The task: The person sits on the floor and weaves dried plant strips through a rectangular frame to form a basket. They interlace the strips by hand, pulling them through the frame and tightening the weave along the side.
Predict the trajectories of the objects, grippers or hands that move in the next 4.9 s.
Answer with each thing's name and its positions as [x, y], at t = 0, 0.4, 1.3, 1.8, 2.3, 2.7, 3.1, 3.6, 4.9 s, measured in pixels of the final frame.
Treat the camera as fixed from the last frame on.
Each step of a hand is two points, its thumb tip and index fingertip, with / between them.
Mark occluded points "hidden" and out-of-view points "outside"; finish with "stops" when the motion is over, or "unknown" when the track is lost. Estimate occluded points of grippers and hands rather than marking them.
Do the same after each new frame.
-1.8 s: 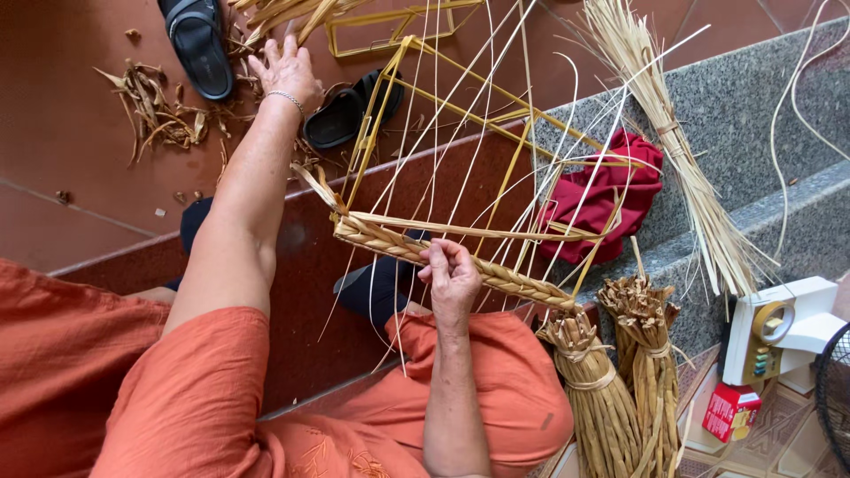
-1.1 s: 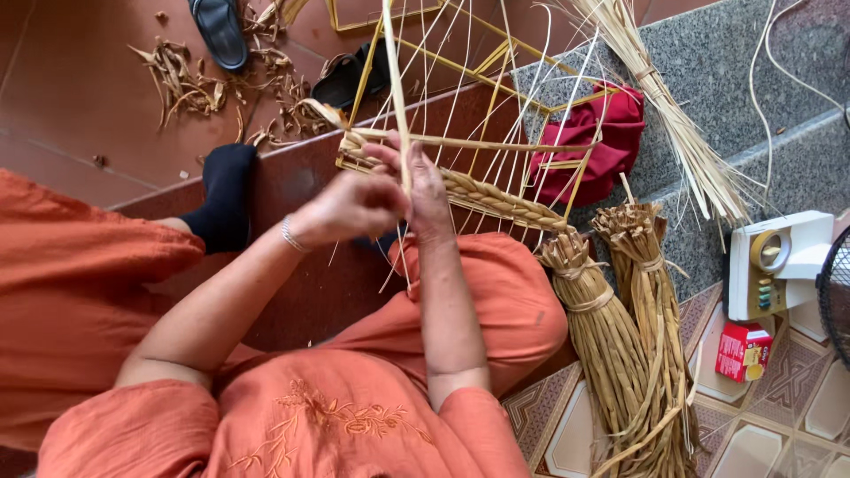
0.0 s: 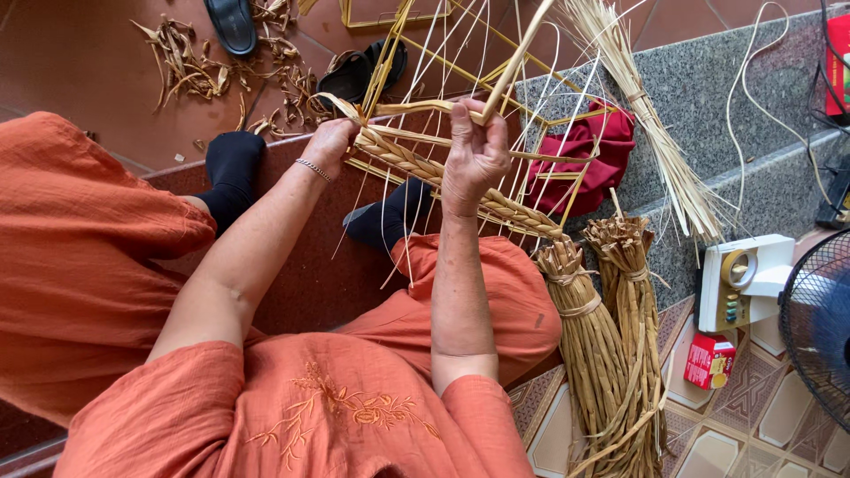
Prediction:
yellow wire basket frame with woven side: [475, 117] [470, 118] [499, 112] [499, 104] [507, 97] [521, 97] [526, 97] [534, 94] [519, 104]
long dried plant strip: [475, 116] [426, 117] [354, 107] [386, 100] [377, 87] [407, 87] [425, 86] [431, 72] [439, 129]
left hand: [366, 117]/[372, 123] [345, 99]/[357, 111] [190, 59]/[218, 69] [389, 89]/[385, 96] [392, 104]/[393, 91] [411, 104]/[413, 86] [427, 93]/[426, 85] [429, 88]/[436, 72] [420, 100]/[419, 93]
right hand: [457, 113]/[461, 111] [395, 120]/[398, 117] [482, 123]/[476, 122] [485, 126]/[480, 127] [492, 135]/[486, 153] [470, 129]/[476, 99] [439, 165]/[448, 165] [442, 96]/[442, 93] [437, 135]/[439, 133]

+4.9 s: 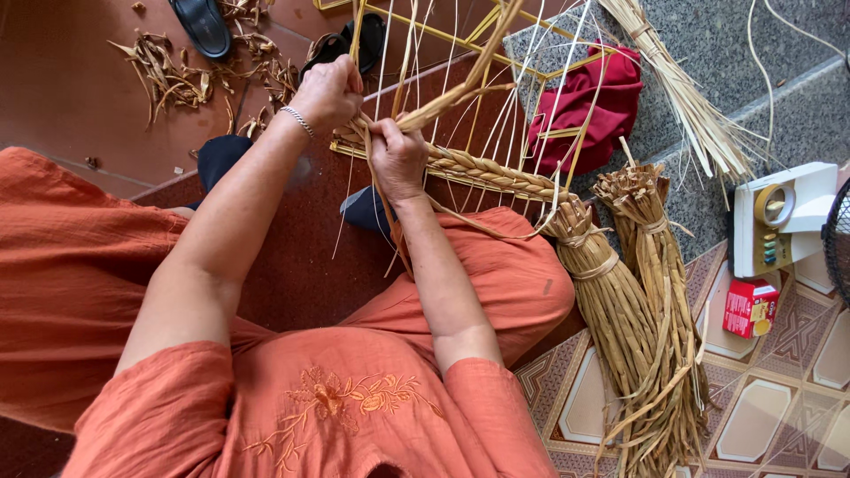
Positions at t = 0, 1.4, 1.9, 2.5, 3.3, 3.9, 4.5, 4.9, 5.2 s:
yellow wire basket frame with woven side: [462, 82] [462, 85] [471, 83] [468, 86] [466, 90] [464, 93] [462, 93] [470, 97] [469, 98]
long dried plant strip: [379, 123] [380, 140] [402, 142] [424, 117] [404, 82] [404, 125] [408, 174] [419, 170] [418, 169]
left hand: [356, 97]/[354, 90] [359, 94]/[356, 91] [369, 100]/[372, 103] [388, 131]/[388, 119] [375, 107]/[373, 99] [377, 123]/[375, 115] [377, 113]/[375, 109] [384, 120]/[385, 98] [394, 114]/[395, 114]
right hand: [375, 130]/[376, 128] [395, 139]/[404, 141] [390, 179]/[419, 170] [460, 100]/[461, 95] [386, 120]/[384, 110] [405, 130]/[413, 125] [407, 154]/[413, 163] [416, 176]/[438, 162] [423, 175]/[426, 168]

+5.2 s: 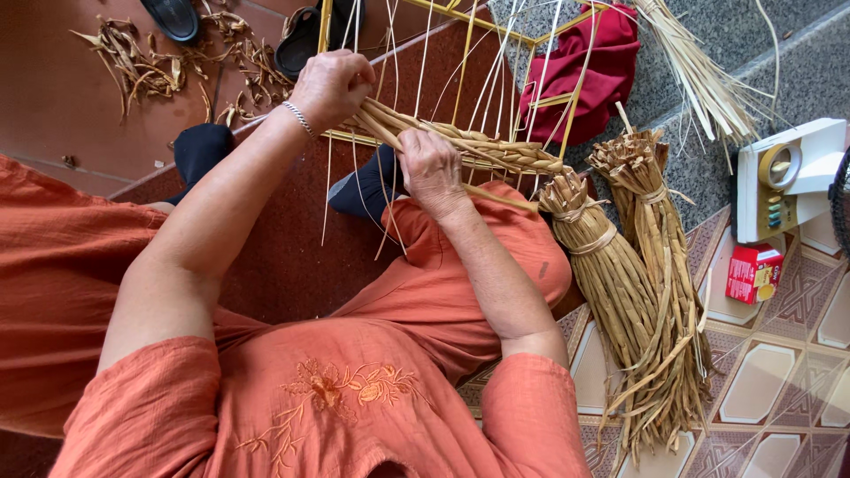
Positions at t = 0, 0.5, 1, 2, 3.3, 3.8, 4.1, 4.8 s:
yellow wire basket frame with woven side: [445, 58] [441, 58] [446, 43] [456, 54] [426, 70] [408, 73] [414, 80] [407, 78]
long dried plant strip: [396, 139] [401, 82] [357, 24] [403, 113] [382, 133] [378, 144] [387, 147] [399, 106]
left hand: [367, 81]/[368, 81] [368, 97]/[362, 99] [366, 77]/[360, 70] [379, 106]/[372, 98] [306, 82]/[310, 88] [290, 85]/[286, 97] [315, 88]/[315, 70] [361, 114]/[355, 113]
right hand: [401, 146]/[404, 138] [420, 91]/[415, 85] [386, 73]/[390, 54] [398, 100]/[418, 95] [431, 134]/[451, 153] [420, 142]/[441, 155] [429, 141]/[450, 137] [439, 86]/[426, 69]

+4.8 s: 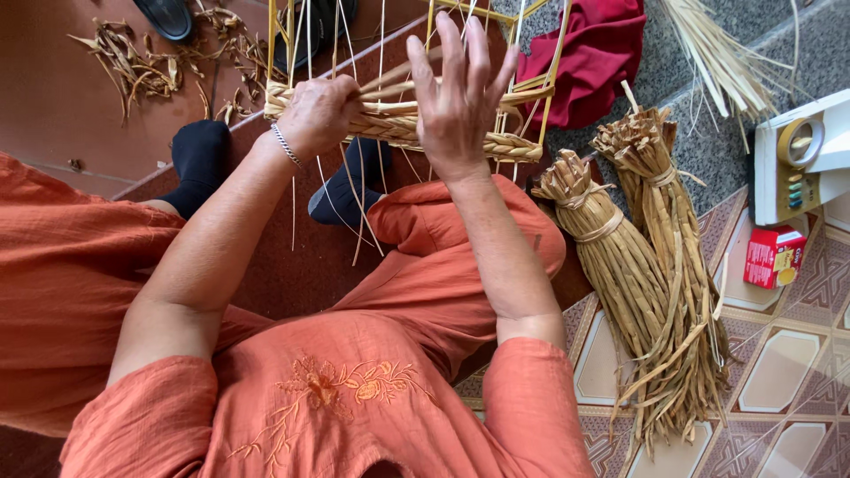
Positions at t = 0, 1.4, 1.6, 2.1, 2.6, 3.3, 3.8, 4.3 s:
yellow wire basket frame with woven side: [405, 60] [408, 64] [404, 60] [407, 71] [431, 90] [431, 99] [424, 107] [417, 87]
left hand: [359, 101]/[353, 100] [368, 109]/[363, 95] [356, 112]/[351, 106] [347, 91]/[346, 64] [359, 105]/[351, 56] [371, 102]/[359, 93] [376, 114]/[378, 109] [369, 112]/[384, 117]
right hand: [438, 66]/[423, 48] [390, 100]/[403, 99] [376, 107]/[400, 104] [411, 135]/[427, 146] [546, 167]/[558, 175] [434, 155]/[429, 156] [413, 184]/[416, 171] [428, 142]/[435, 135]

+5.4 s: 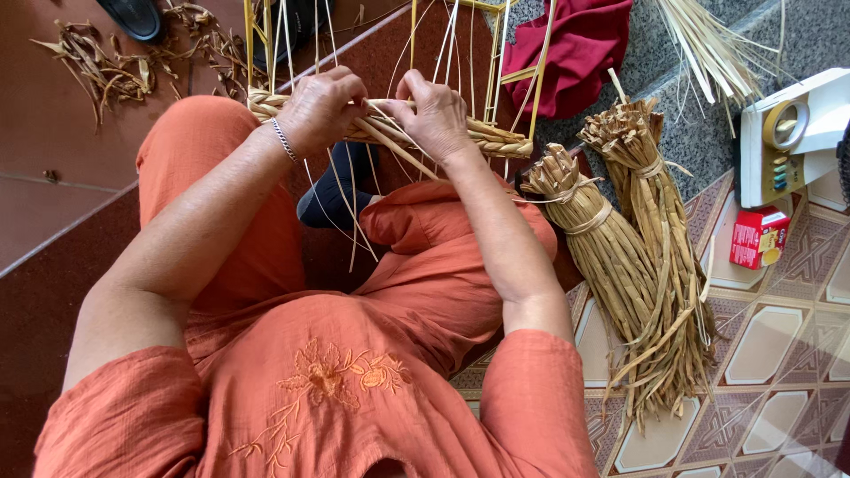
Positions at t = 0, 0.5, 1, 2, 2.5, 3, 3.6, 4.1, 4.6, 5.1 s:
left hand: [364, 108]/[358, 102] [360, 82]/[364, 72] [372, 94]/[373, 94] [382, 114]/[389, 107] [383, 94]/[376, 92] [378, 92]/[368, 81] [387, 109]/[379, 100] [378, 96]/[380, 88] [388, 96]/[393, 83] [405, 133]/[407, 117]
right hand: [383, 103]/[402, 100] [434, 114]/[432, 108] [421, 138]/[429, 118] [424, 152]/[427, 144] [417, 84]/[421, 82] [389, 99]/[385, 91] [397, 105]/[418, 101] [414, 122]/[426, 126] [432, 154]/[439, 143] [450, 115]/[448, 113]

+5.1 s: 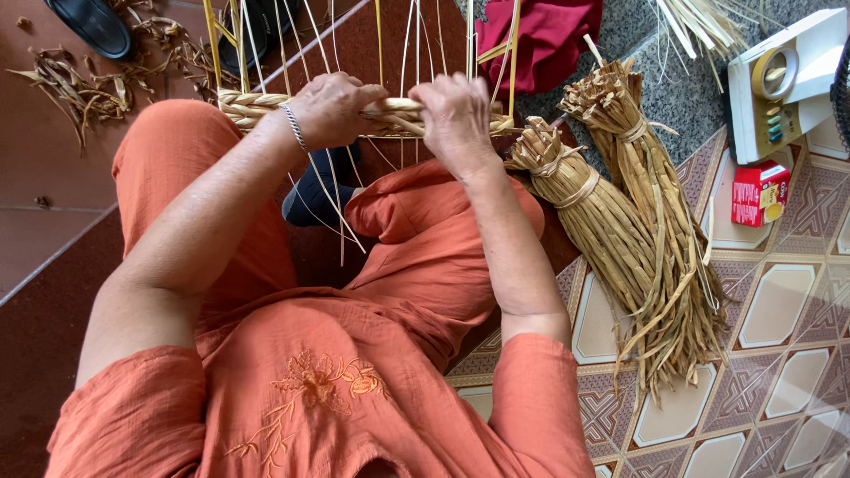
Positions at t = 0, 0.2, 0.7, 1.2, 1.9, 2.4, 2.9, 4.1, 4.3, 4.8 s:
left hand: [377, 122]/[378, 106] [380, 96]/[368, 98] [366, 71]/[352, 58] [375, 70]/[370, 84] [384, 78]/[368, 81] [373, 122]/[388, 100] [394, 124]/[400, 105] [395, 90]/[383, 86] [393, 91]/[381, 76] [409, 105]/[401, 98]
right hand: [418, 98]/[416, 97] [415, 51]/[406, 50] [382, 66]/[393, 42] [374, 55]/[384, 48] [410, 110]/[413, 111] [441, 113]/[449, 120] [420, 134]/[423, 128] [405, 79]/[404, 69] [405, 94]/[404, 88] [422, 89]/[424, 91]

